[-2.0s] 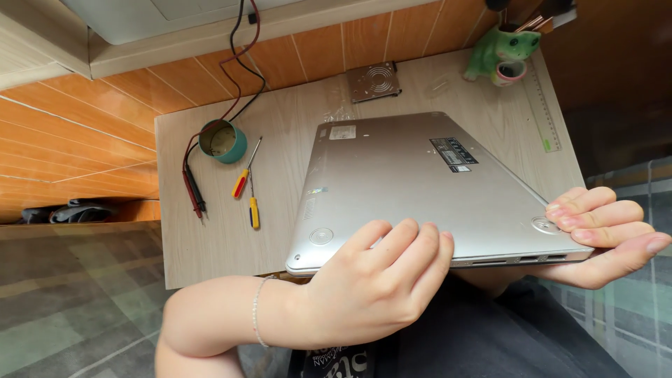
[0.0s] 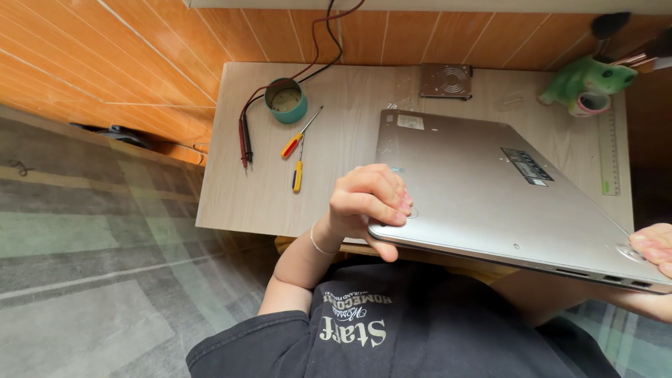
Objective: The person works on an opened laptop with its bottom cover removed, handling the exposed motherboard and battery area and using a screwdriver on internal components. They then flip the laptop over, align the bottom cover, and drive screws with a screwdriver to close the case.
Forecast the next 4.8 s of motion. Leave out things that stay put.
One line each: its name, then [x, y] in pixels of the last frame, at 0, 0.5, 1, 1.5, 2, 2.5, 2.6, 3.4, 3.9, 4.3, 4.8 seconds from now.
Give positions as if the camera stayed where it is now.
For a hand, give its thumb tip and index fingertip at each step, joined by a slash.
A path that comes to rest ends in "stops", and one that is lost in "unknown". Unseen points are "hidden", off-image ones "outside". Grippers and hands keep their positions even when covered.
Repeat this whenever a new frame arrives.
silver laptop: [483, 194] [453, 185] [457, 208] [497, 204] [460, 190] [462, 175] [470, 170] [472, 168] [477, 167] [482, 160] [500, 167]
left hand: [393, 264]/[401, 218] [447, 260]/[468, 225] [409, 270]/[453, 250] [398, 234]/[396, 217] [334, 202]/[356, 190] [395, 180]/[378, 172] [436, 179]/[401, 161] [535, 204]/[544, 173] [596, 220]/[648, 192] [599, 227]/[634, 195] [615, 236]/[671, 213]

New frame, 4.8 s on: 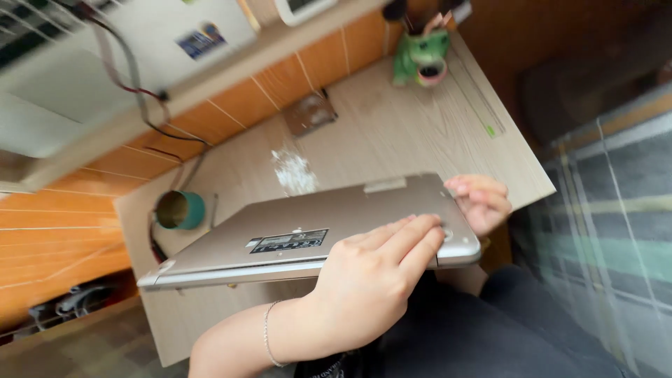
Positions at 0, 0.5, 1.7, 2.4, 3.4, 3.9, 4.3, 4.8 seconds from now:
silver laptop: [320, 233] [344, 275] [331, 287] [285, 299] [354, 222] [341, 214] stops
left hand: [413, 264]/[434, 228] [272, 370]/[263, 358] outside/[230, 368] [219, 364]/[216, 351] [270, 260]/[283, 247] [268, 254]/[284, 236] stops
right hand: [468, 203]/[473, 197] [510, 248]/[496, 178] [458, 308]/[467, 280] [365, 236]/[353, 221] [427, 246]/[408, 241] [401, 244]/[386, 235] [405, 246]/[388, 237] [400, 258]/[385, 241]

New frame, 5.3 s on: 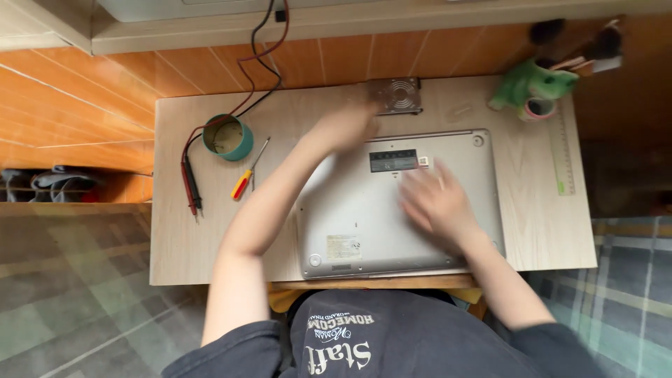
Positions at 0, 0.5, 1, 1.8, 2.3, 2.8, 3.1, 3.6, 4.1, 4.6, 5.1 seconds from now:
teal round tin: [228, 138] [228, 138] [228, 138] [228, 138] [220, 133] [265, 140] [353, 174] [362, 159] [377, 148] stops
yellow and red screwdriver: [247, 176] [247, 176] [247, 176] [247, 176] [247, 176] [247, 176] [247, 176] [241, 169] [260, 168] [339, 204] [340, 201]
metal drive bracket plate: [395, 96] [400, 96] [403, 97] [376, 127] hidden hidden hidden hidden hidden hidden hidden
left hand: [373, 135]/[380, 117] [393, 106]/[385, 77] [387, 119]/[392, 80] [394, 120]/[380, 130] [226, 149]/[220, 140] [260, 169]/[256, 161] [327, 200]/[333, 190] [241, 180]/[233, 170] [265, 180]/[252, 167] [352, 219]/[332, 199] [350, 202]/[334, 195]
right hand: [406, 201]/[406, 188] [409, 136]/[416, 128] [424, 113]/[427, 126] [425, 118]/[425, 126] [423, 131]/[423, 130] [390, 146]/[392, 130] [357, 209]/[345, 143] [356, 194]/[369, 130] [359, 177]/[401, 121] [358, 185]/[418, 125] [354, 183]/[403, 132]

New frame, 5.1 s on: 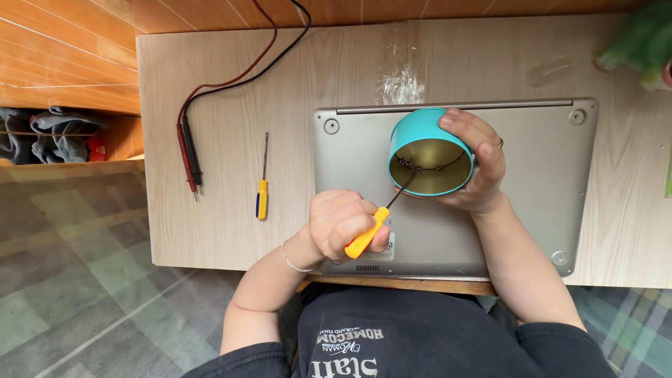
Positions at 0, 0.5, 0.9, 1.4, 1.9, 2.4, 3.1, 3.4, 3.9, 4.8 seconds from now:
teal round tin: [432, 152] [428, 154] [423, 157] [425, 143] [432, 53] [414, 45] stops
yellow and red screwdriver: [375, 222] [372, 220] [373, 220] [321, 166] [290, 123] [263, 114] [256, 120] [254, 119] [257, 118] [249, 114]
tiny screw: hidden hidden hidden [402, 159] [360, 113] [322, 103] [304, 112] [302, 110] [302, 109] [295, 103]
left hand: [388, 223]/[369, 218] [386, 219]/[365, 216] [385, 220]/[365, 217] [309, 169]/[299, 161] [264, 125]/[268, 124] [232, 112]/[238, 115] [225, 111]/[230, 118] [224, 111]/[229, 118] [228, 110]/[231, 117] [220, 108]/[225, 114]
right hand: [390, 184]/[481, 146] [390, 182]/[465, 144] [391, 180]/[452, 149] [395, 165]/[462, 108] [409, 82]/outside [370, 96]/[380, 56] [346, 133]/[336, 113] [346, 133]/[337, 113] [346, 134]/[336, 113] [324, 139]/[311, 114]

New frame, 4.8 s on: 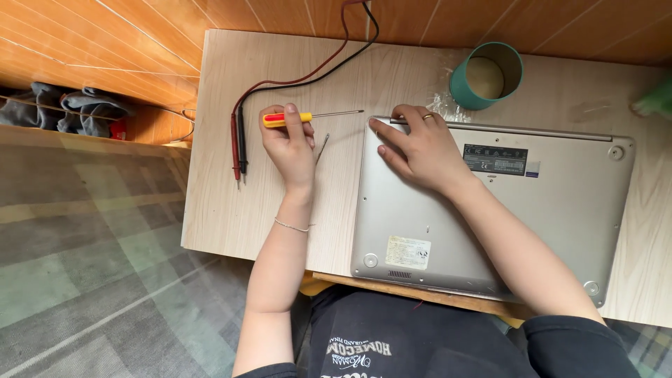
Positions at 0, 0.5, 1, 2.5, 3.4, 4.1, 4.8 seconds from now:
yellow and red screwdriver: [303, 118] [295, 117] [294, 118] [337, 122] [335, 122] [344, 120] hidden
tiny screw: [361, 111] [358, 107] [356, 107] [372, 120] [372, 121] [372, 123] hidden
left hand: [291, 107]/[292, 113] [281, 107]/[284, 113] [278, 107]/[281, 113] [355, 117]/[343, 120] [351, 115]/[342, 118] [362, 113]/[346, 117] [367, 117]/[361, 114]

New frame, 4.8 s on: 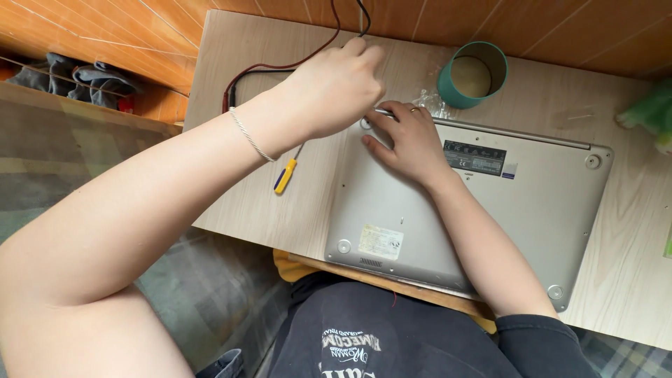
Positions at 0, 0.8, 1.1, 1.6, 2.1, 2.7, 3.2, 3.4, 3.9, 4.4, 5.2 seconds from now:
left hand: [356, 100]/[350, 98] [361, 100]/[368, 87] [366, 99]/[370, 84] [361, 95]/[359, 83] [369, 95]/[380, 76] [364, 94]/[367, 74] [364, 108]/[366, 88] [361, 92]/[362, 71] [364, 95]/[368, 85] [350, 92]/[349, 89] [353, 111]/[346, 110]

